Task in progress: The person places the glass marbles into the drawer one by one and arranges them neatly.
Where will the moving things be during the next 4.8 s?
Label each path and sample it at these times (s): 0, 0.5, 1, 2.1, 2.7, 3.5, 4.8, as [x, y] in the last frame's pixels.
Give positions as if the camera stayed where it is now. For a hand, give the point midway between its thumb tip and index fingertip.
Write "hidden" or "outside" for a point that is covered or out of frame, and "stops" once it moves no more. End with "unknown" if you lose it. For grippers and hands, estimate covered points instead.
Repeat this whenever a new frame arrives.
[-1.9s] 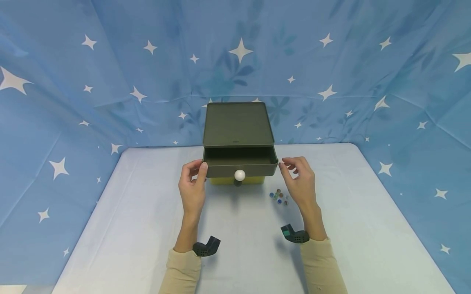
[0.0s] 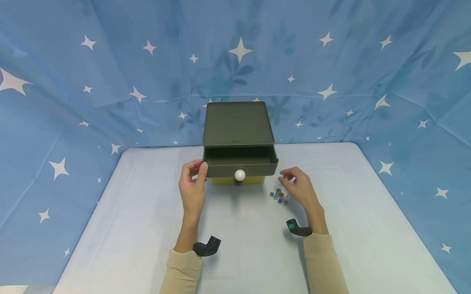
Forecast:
amber glass marble: [279, 190] [279, 190] [279, 190] [281, 190] [280, 187] [282, 178] [286, 169]
right hand: [284, 177] [284, 182] [283, 187] [286, 189] [286, 186] [287, 178] [292, 171]

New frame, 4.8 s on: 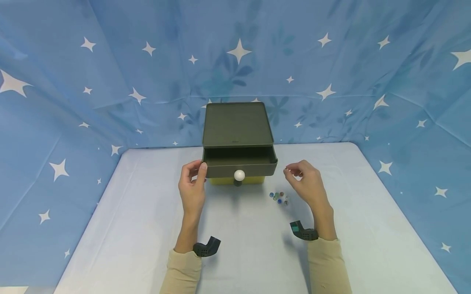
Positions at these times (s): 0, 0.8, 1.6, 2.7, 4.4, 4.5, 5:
amber glass marble: [286, 169] [286, 162] [275, 161] hidden hidden hidden hidden
right hand: [291, 171] [291, 164] [280, 162] [278, 162] [289, 160] [290, 161] [288, 165]

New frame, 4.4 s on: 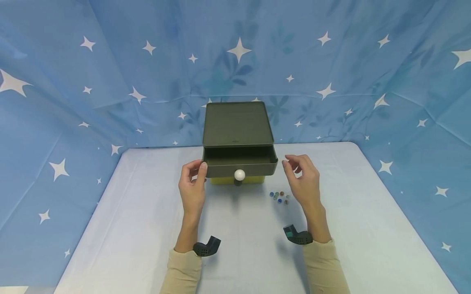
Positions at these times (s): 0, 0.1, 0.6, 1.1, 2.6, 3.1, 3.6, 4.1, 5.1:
right hand: [289, 160] [290, 160] [288, 164] [284, 169] [277, 187] [277, 191] [276, 195] [276, 195] [280, 188]

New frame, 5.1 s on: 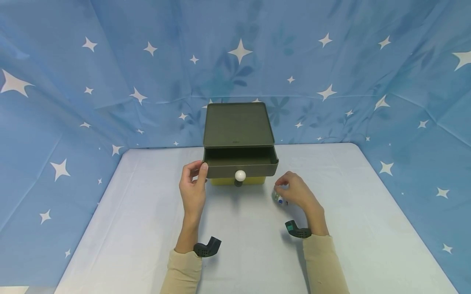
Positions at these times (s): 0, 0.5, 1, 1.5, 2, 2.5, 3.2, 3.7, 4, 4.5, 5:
blue glass marble: [275, 188] [278, 183] [280, 179] [283, 174] [286, 167] [284, 162] [277, 161] [276, 161] [275, 161] hidden hidden
right hand: [280, 188] [283, 184] [285, 179] [288, 175] [290, 168] [288, 164] [282, 162] [281, 162] [281, 162] [283, 161] [290, 161]

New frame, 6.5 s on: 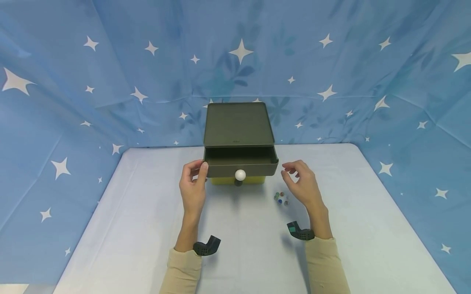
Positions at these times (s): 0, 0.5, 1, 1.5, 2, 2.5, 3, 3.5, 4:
right hand: [287, 170] [286, 174] [286, 178] [285, 183] [285, 189] stops

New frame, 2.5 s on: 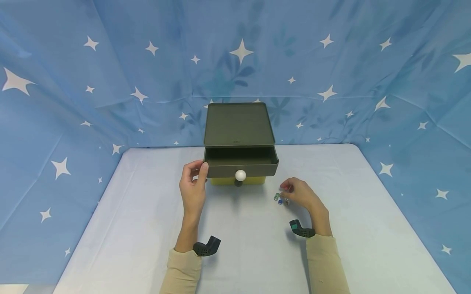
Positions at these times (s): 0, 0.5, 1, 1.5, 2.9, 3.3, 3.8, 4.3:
reddish-brown glass marble: [282, 194] [282, 194] [282, 193] [282, 190] [287, 168] [285, 165] [283, 161] [277, 160]
right hand: [285, 192] [286, 193] [287, 193] [287, 190] [292, 169] [290, 167] [288, 162] [282, 162]

